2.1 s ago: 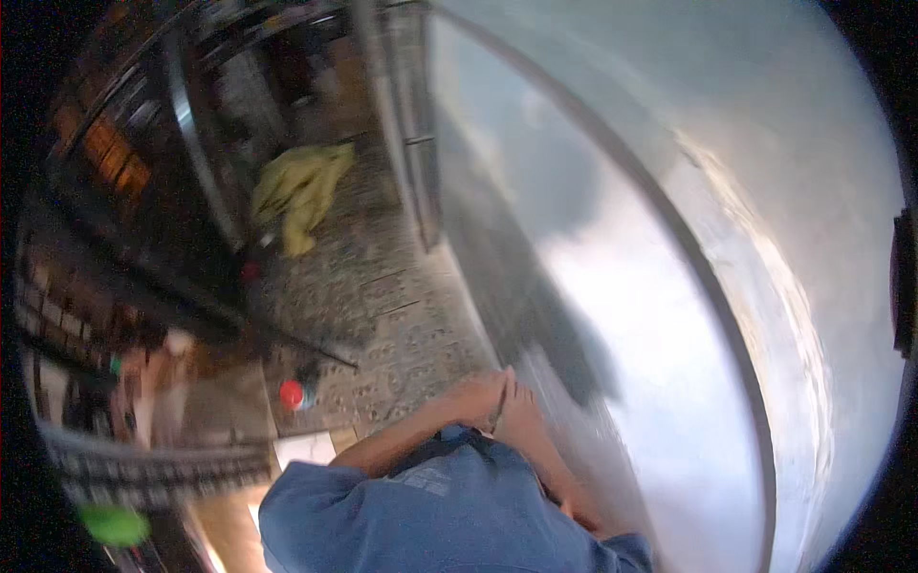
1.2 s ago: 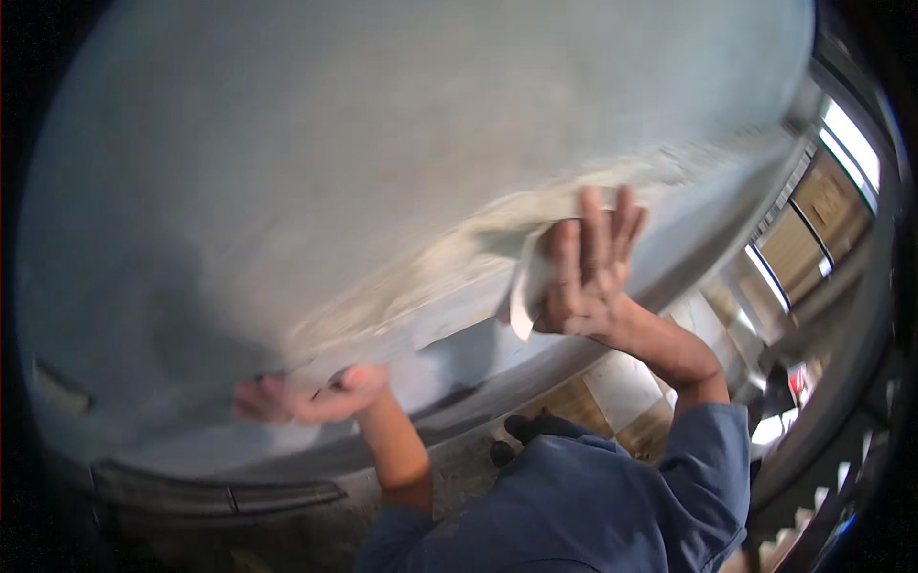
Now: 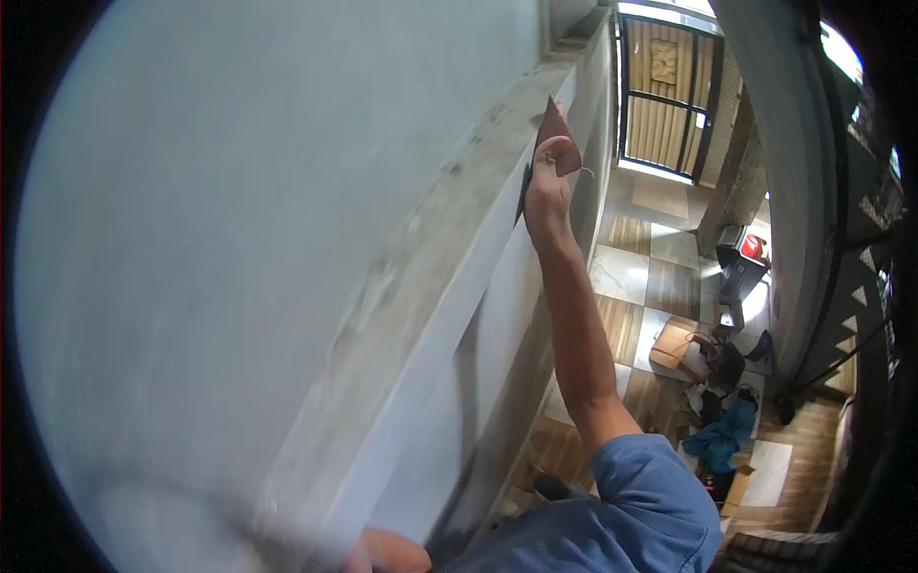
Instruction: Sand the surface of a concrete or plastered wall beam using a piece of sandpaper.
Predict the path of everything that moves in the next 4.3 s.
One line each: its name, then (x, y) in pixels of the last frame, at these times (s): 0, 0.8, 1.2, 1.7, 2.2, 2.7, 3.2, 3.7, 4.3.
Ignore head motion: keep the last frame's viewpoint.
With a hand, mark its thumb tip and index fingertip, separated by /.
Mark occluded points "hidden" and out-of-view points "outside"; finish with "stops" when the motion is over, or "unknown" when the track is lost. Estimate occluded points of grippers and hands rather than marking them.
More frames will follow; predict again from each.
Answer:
reddish-brown sandpaper sheet: (554, 143) (575, 81) (550, 142) (340, 462) outside (431, 565) (622, 535) (603, 543) outside
left hand: (279, 563)/(244, 572) (289, 463)/(247, 469) (300, 557)/(262, 559) outside unknown
right hand: (539, 144)/(546, 111) (565, 71)/(560, 68) (525, 138)/(543, 97) (308, 502)/(335, 378) outside outside/(407, 554) (618, 538)/(633, 511) (594, 554)/(589, 540) outside

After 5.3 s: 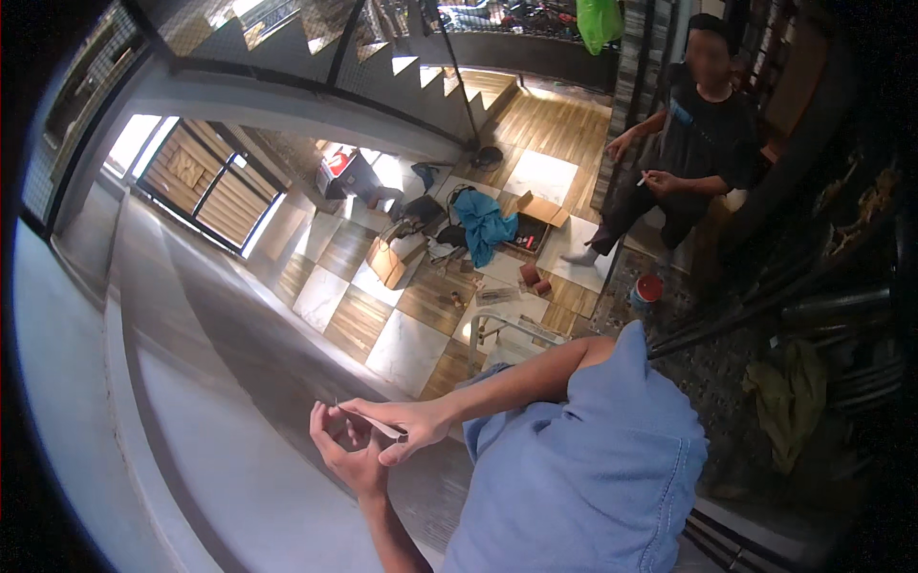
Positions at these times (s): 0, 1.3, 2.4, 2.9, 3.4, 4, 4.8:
reddish-brown sandpaper sheet: (367, 424) outside (115, 351) (123, 333) (133, 409) outside outside
left hand: (374, 419)/(325, 405) outside outside/(266, 568) (267, 571)/(278, 567) outside outside unknown
right hand: (384, 465)/(327, 414) outside (115, 349)/(105, 340) (122, 331)/(120, 322) (135, 416)/(121, 405) outside unknown

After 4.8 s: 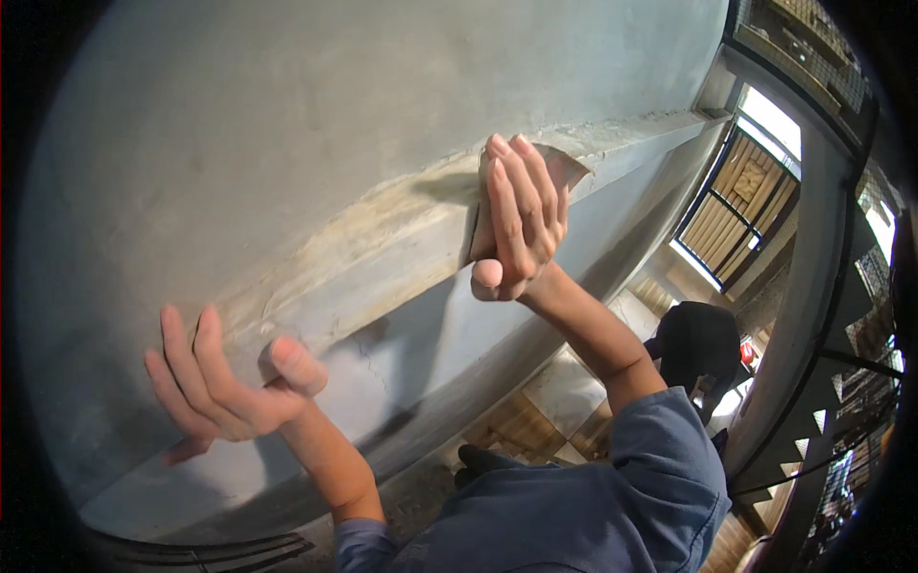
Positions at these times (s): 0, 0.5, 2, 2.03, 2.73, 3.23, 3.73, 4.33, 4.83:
reddish-brown sandpaper sheet: (528, 193) (632, 152) (574, 188) (597, 175) (583, 193) (594, 186) (586, 200) (549, 269) (562, 389)
left hand: (279, 344)/(206, 301) (258, 335)/(201, 304) (448, 338)/(342, 290) (470, 341)/(376, 289) (477, 285)/(421, 214) (472, 282)/(422, 219) (467, 274)/(419, 224) (449, 291)/(417, 254) (563, 348)/(547, 320)
right hand: (499, 270)/(483, 157) (622, 169)/(629, 118) (573, 209)/(569, 164) (585, 197)/(584, 154) (582, 206)/(586, 165) (589, 217)/(587, 194) (570, 170)/(586, 204) (534, 257)/(555, 268) (572, 379)/(580, 388)

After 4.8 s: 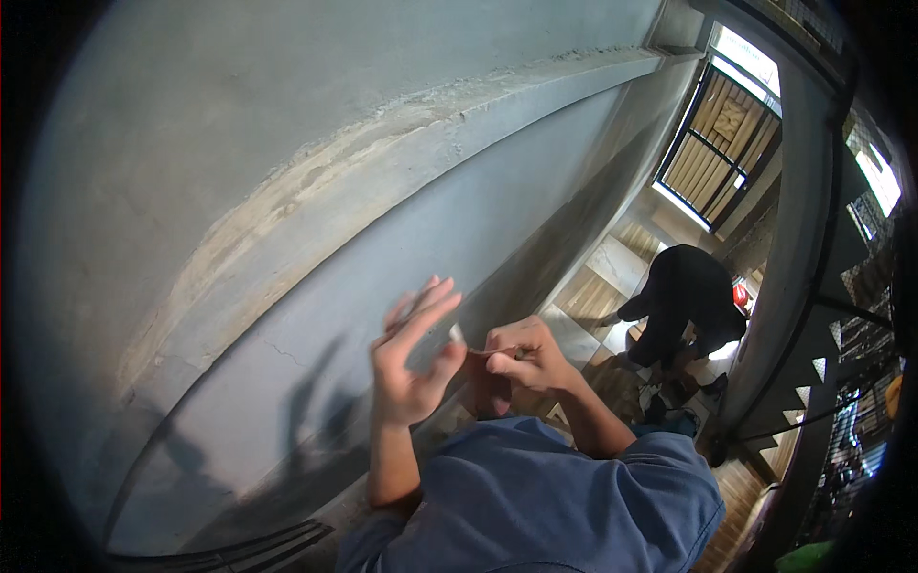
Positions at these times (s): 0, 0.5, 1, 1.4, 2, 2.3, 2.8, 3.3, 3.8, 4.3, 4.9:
reddish-brown sandpaper sheet: (479, 372) (488, 381) (498, 215) (483, 154) (483, 158) (496, 154) (639, 199) (632, 228) (494, 167) stops
left hand: (453, 336)/(442, 304) (484, 377)/(481, 367) (327, 344)/(322, 304) (247, 279)/(253, 272) (242, 273)/(246, 273) (242, 290)/(248, 282) (242, 308)/(248, 296) (413, 262)/(411, 256) (387, 241)/(385, 245) (372, 245)/(377, 249) (341, 260)/(364, 266)
right hand: (485, 363)/(505, 368) (472, 404)/(469, 370) (489, 228)/(495, 208) (483, 141)/(482, 136) (459, 153)/(475, 153) (479, 145)/(488, 144) (619, 173)/(627, 173) (623, 232)/(639, 221) (464, 163)/(479, 157) (455, 161)/(477, 156) (466, 163)/(477, 150)

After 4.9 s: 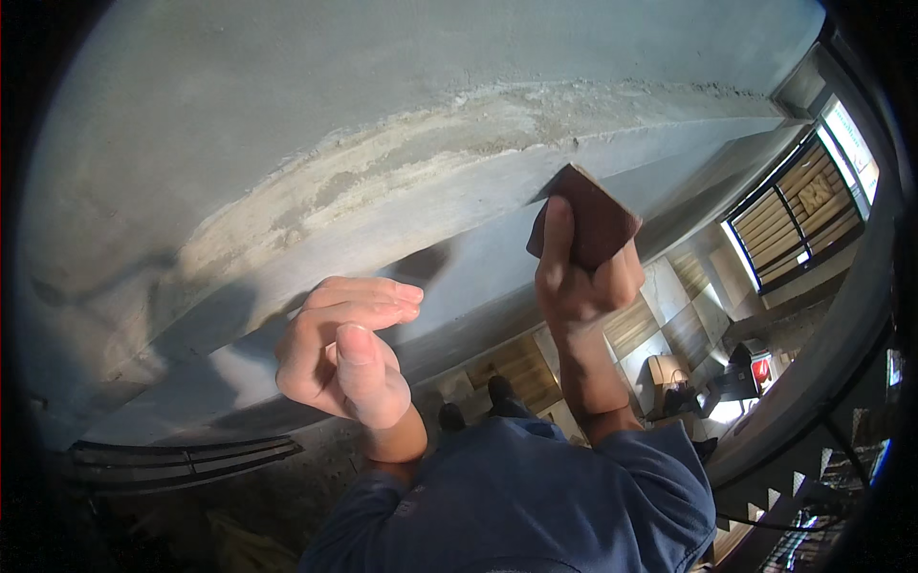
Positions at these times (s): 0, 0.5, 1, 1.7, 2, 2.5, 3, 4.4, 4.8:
reddish-brown sandpaper sheet: (585, 218) (592, 209) (595, 199) (602, 190) (609, 192) (633, 210) (588, 234) (563, 232) (573, 220)
left hand: (352, 326)/(386, 314) (330, 340)/(373, 316) (363, 300)/(405, 305) (364, 292)/(412, 298) (364, 285)/(413, 296) (337, 277)/(402, 302) (286, 293)/(301, 228) (354, 312)/(385, 278) (364, 303)/(394, 274)
right hand: (555, 190)/(574, 182) (563, 177)/(583, 163) (562, 165)/(587, 158) (550, 176)/(575, 171) (564, 177)/(582, 164) (602, 199)/(613, 191) (554, 218)/(591, 207) (568, 186)/(574, 186) (588, 177)/(588, 175)

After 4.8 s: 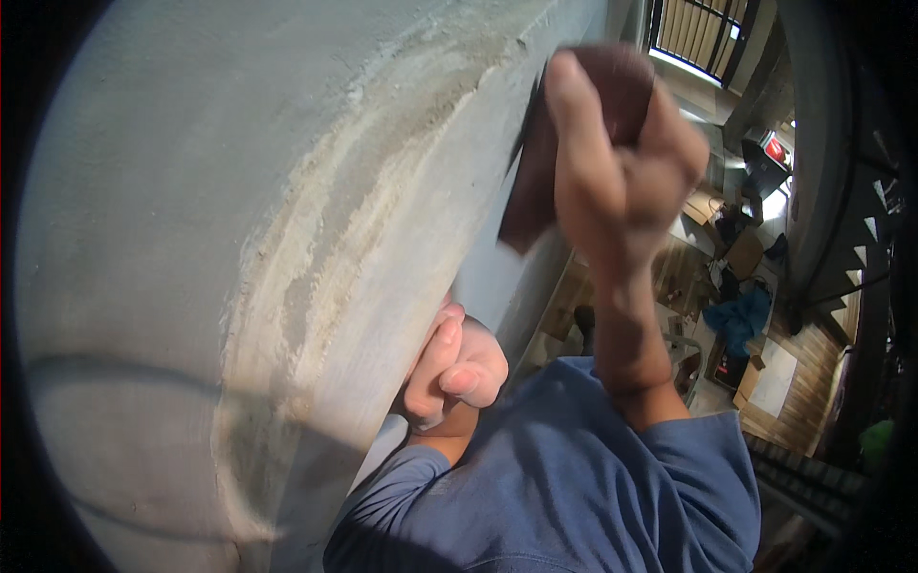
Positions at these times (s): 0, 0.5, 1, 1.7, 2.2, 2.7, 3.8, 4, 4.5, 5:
reddish-brown sandpaper sheet: (577, 129) (589, 87) (606, 78) (589, 86) (592, 83) (600, 80) (576, 137) (607, 73) (609, 45) (615, 61)
left hand: (434, 382)/(438, 325) (436, 394)/(438, 343) (438, 395)/(440, 345) (434, 396)/(436, 347) (433, 396)/(433, 349) (434, 397)/(435, 353) (437, 404)/(437, 354) (439, 409)/(437, 359) (436, 407)/(433, 356) (447, 385)/(447, 347)
right hand: (559, 72)/(555, 72) (572, 41)/(573, 53) (576, 30)/(575, 44) (562, 29)/(577, 55) (573, 38)/(581, 46) (577, 47)/(585, 57) (553, 75)/(567, 87) (578, 30)/(584, 45) (572, 18)/(580, 22) (585, 23)/(595, 30)

